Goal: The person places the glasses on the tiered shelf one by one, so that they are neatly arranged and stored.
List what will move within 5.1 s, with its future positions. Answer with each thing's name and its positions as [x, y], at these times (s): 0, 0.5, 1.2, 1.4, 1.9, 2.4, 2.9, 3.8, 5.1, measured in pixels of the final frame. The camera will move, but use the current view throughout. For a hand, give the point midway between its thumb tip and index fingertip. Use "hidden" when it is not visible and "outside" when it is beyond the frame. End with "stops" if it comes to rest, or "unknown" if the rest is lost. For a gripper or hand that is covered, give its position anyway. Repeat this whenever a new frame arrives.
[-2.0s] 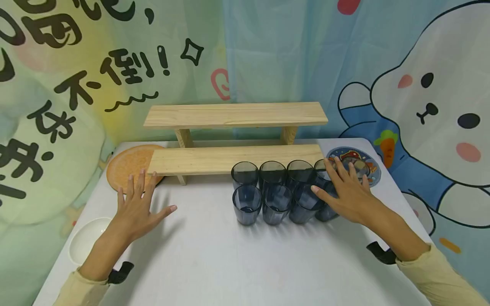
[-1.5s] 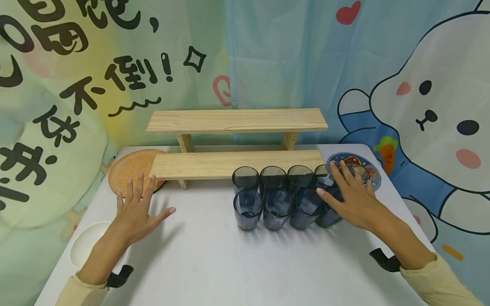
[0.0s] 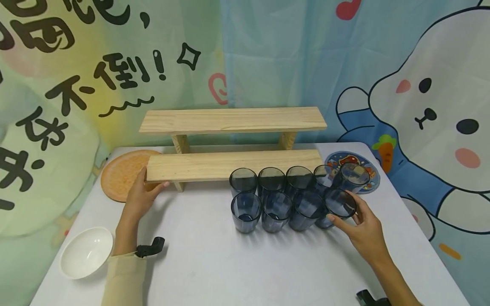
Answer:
blue translucent glass: [336, 208] [337, 208] [340, 207] [347, 201] [360, 162] [336, 117] [321, 101] stops
right hand: [341, 200] [340, 200] [345, 197] [354, 190] [368, 151] [344, 105] [328, 93] [323, 89] [342, 162]

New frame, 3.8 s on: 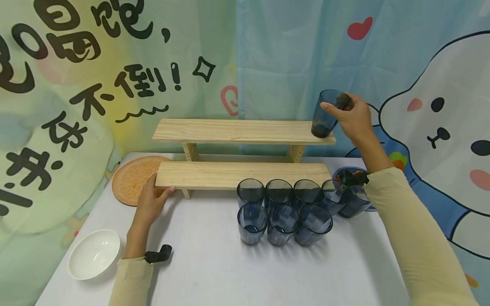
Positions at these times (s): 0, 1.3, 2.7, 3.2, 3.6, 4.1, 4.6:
blue translucent glass: [313, 224] [313, 224] [314, 225] [319, 223] [329, 206] [321, 158] [301, 130]
right hand: [333, 103] [352, 175] [318, 216] [325, 212] [337, 194] [327, 145] [310, 117]

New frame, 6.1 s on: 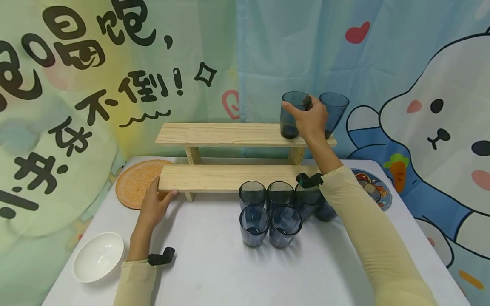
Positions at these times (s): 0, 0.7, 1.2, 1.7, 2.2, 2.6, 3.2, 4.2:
blue translucent glass: [285, 227] [285, 227] [285, 227] [285, 227] [285, 227] [285, 227] [286, 227] [291, 186]
right hand: [296, 105] [303, 105] [310, 130] [308, 191] [293, 216] [289, 219] [290, 219] [298, 174]

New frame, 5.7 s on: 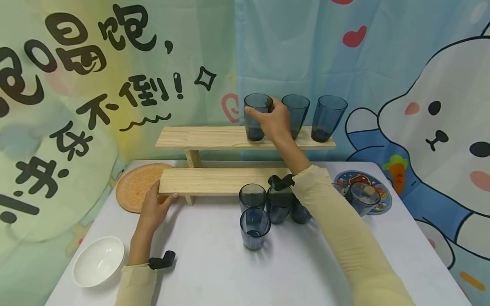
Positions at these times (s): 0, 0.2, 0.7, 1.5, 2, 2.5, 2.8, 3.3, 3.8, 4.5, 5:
blue translucent glass: [255, 229] [255, 229] [255, 229] [255, 229] [255, 229] [255, 229] [255, 229] [255, 229] [253, 231] [230, 177] [222, 130]
right hand: [260, 109] [260, 108] [263, 105] [271, 124] [267, 196] [262, 219] [260, 220] [260, 221] [258, 222] [236, 166] [226, 119]

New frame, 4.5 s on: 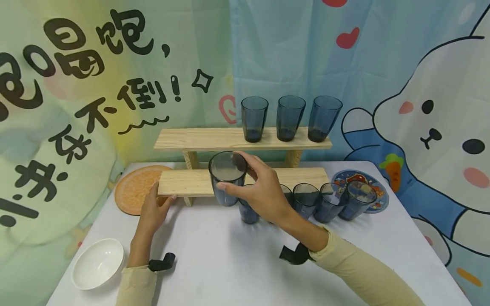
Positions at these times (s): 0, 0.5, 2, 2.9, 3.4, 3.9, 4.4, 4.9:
blue translucent glass: [227, 178] [220, 131] [219, 120] stops
right hand: [233, 166] [223, 120] [226, 106] [325, 102] [374, 162] [365, 188] stops

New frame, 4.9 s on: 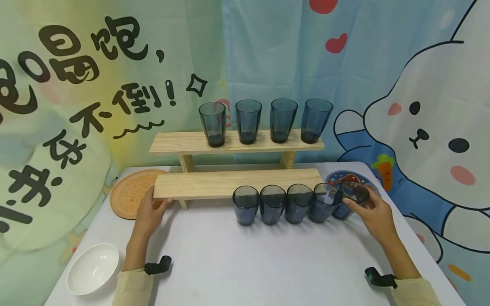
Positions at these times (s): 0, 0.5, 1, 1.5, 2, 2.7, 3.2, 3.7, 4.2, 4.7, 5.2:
blue translucent glass: [350, 200] [363, 173] [312, 155] [241, 154] [197, 147] [176, 127] stops
right hand: [357, 190] [370, 165] [318, 145] [247, 142] [203, 143] [180, 117] [182, 110] [183, 112] [186, 112] [188, 123] [278, 134]

